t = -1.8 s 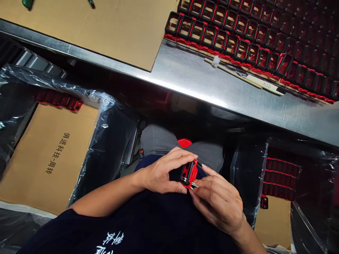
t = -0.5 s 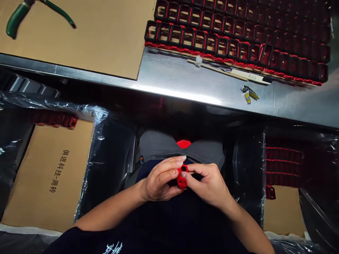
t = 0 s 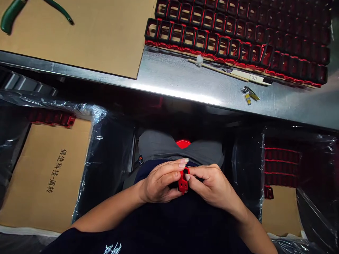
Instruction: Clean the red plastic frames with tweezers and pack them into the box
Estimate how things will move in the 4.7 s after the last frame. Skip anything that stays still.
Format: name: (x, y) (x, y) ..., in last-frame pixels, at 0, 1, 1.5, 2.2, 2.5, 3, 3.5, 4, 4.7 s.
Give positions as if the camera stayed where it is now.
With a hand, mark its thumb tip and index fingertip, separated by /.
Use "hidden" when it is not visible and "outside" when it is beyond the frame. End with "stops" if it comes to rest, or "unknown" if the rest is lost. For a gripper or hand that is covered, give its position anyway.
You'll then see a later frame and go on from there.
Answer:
red and black plastic frame: (183, 181) (186, 185) (187, 186) (187, 188) (188, 188) (186, 186) (181, 175) (181, 174) (182, 170)
left hand: (186, 190)/(183, 174) (187, 197)/(187, 180) (188, 197)/(189, 181) (189, 197)/(190, 182) (189, 197)/(189, 182) (187, 197)/(188, 179) (183, 199)/(176, 157) (183, 198)/(178, 158) (184, 189)/(179, 154)
right hand: (187, 175)/(190, 189) (189, 179)/(194, 194) (191, 182)/(196, 195) (192, 183)/(199, 197) (193, 184)/(199, 197) (187, 178)/(192, 194) (189, 176)/(183, 180) (185, 184)/(178, 182) (184, 181)/(183, 174)

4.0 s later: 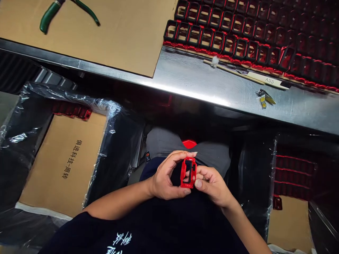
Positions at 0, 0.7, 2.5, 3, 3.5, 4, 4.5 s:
red and black plastic frame: (188, 173) (189, 169) (89, 115) stops
red and black plastic frame: outside outside outside outside (259, 154) (212, 172) (200, 164)
red and black plastic frame: (334, 78) (334, 78) (334, 78) (337, 77) (257, 141) (185, 168) (182, 170)
left hand: (190, 196)/(188, 156) (191, 187)/(188, 153) (90, 105)/(90, 114) unknown
right hand: (194, 183)/(186, 180) (193, 180)/(190, 172) (211, 150)/(206, 146) (332, 90)/(334, 76) (253, 155)/(250, 150) (209, 156)/(201, 160) (200, 146)/(190, 148)

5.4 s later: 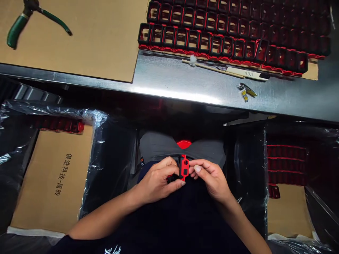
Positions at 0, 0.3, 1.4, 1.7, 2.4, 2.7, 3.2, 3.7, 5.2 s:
red and black plastic frame: (184, 168) (185, 170) (184, 170) (180, 175) (177, 172) (179, 173) (179, 174) (181, 177) (178, 172)
red and black plastic frame: (172, 176) (171, 176) (168, 175) (163, 177) (163, 179) (165, 179) (168, 177) (166, 184) (163, 175)
left hand: (184, 179)/(182, 179) (183, 182)/(182, 181) (179, 183)/(185, 173) (187, 186)/(186, 171) (184, 182)/(185, 168) (182, 180)/(180, 168) (180, 177)/(184, 156) (182, 183)/(181, 158) (184, 183)/(183, 160)
right hand: (194, 166)/(187, 164) (190, 171)/(186, 168) (187, 174)/(186, 174) (187, 178)/(182, 180) (189, 171)/(183, 169) (195, 168)/(193, 163) (190, 173)/(187, 166) (190, 175)/(188, 166) (184, 176)/(181, 179)

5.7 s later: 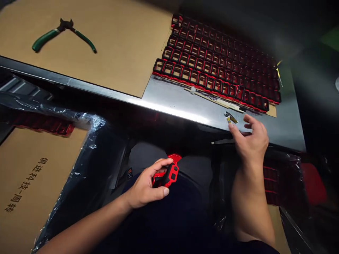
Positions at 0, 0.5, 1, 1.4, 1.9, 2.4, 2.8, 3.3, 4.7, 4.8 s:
red and black plastic frame: (171, 175) (178, 181) (180, 191) (179, 191) (177, 192) (185, 186) (183, 182) (178, 184) (177, 190) (177, 190)
red and black plastic frame: (158, 178) (162, 184) (166, 192) (166, 193) (166, 192) (162, 185) (160, 183) (165, 186) (163, 191) (163, 191)
small metal clippers with yellow grips: (230, 118) (192, 186) (188, 198) (188, 197) (190, 199) (190, 200) (181, 198) (170, 189) (187, 196) (187, 196)
left hand: (169, 192)/(172, 162) (172, 198)/(177, 170) (175, 204)/(186, 175) (174, 202)/(188, 177) (170, 202)/(185, 173) (176, 197)/(178, 182) (171, 185)/(174, 177) (179, 200)/(177, 170) (177, 211)/(182, 173) (177, 212)/(182, 173)
right hand: (230, 125)/(241, 117) (196, 188)/(192, 182) (186, 202)/(186, 194) (184, 205)/(181, 204) (194, 194)/(179, 197) (195, 198)/(182, 193) (185, 203)/(178, 187) (172, 193)/(173, 189) (183, 209)/(182, 205) (183, 209)/(182, 205)

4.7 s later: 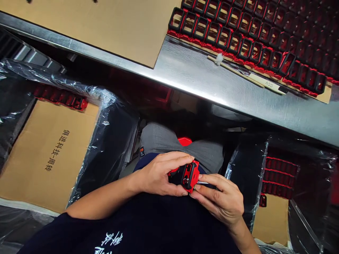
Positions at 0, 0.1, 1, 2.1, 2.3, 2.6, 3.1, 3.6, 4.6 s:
small metal clippers with yellow grips: (201, 183) (201, 183) (196, 185) (195, 181) (195, 182) (194, 183) (194, 186) (196, 181) (275, 105)
left hand: (189, 195)/(197, 159) (189, 196)/(198, 159) (187, 196)/(195, 162) (186, 189)/(194, 155) (186, 190)/(194, 156) (186, 194)/(194, 157) (187, 197)/(194, 158) (187, 196)/(192, 156) (187, 183)/(193, 156)
right hand: (196, 194)/(195, 190) (196, 194)/(195, 190) (194, 191)/(193, 192) (192, 188)/(194, 191) (192, 189)/(193, 191) (191, 190)/(194, 192) (192, 191)/(194, 196) (195, 187)/(196, 191) (208, 156)/(205, 153)

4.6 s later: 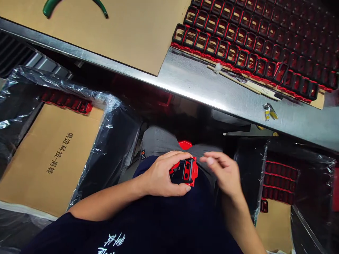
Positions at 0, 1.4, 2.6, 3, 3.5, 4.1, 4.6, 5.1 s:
red and black plastic frame: (190, 171) (189, 184) (189, 185) (189, 184) (190, 187) (190, 188) (189, 187) (181, 170)
left hand: (188, 185)/(194, 158) (189, 189)/(199, 171) (190, 190)/(196, 173) (190, 189)/(196, 173) (189, 188)/(194, 175) (189, 190)/(195, 176) (189, 192)/(197, 175) (184, 187)/(184, 154)
right hand: (208, 158)/(205, 156) (192, 183)/(193, 197) (190, 183)/(190, 193) (197, 185)/(189, 189) (193, 181)/(200, 197) (192, 184)/(196, 200) (194, 184)/(199, 201) (190, 175)/(186, 170)

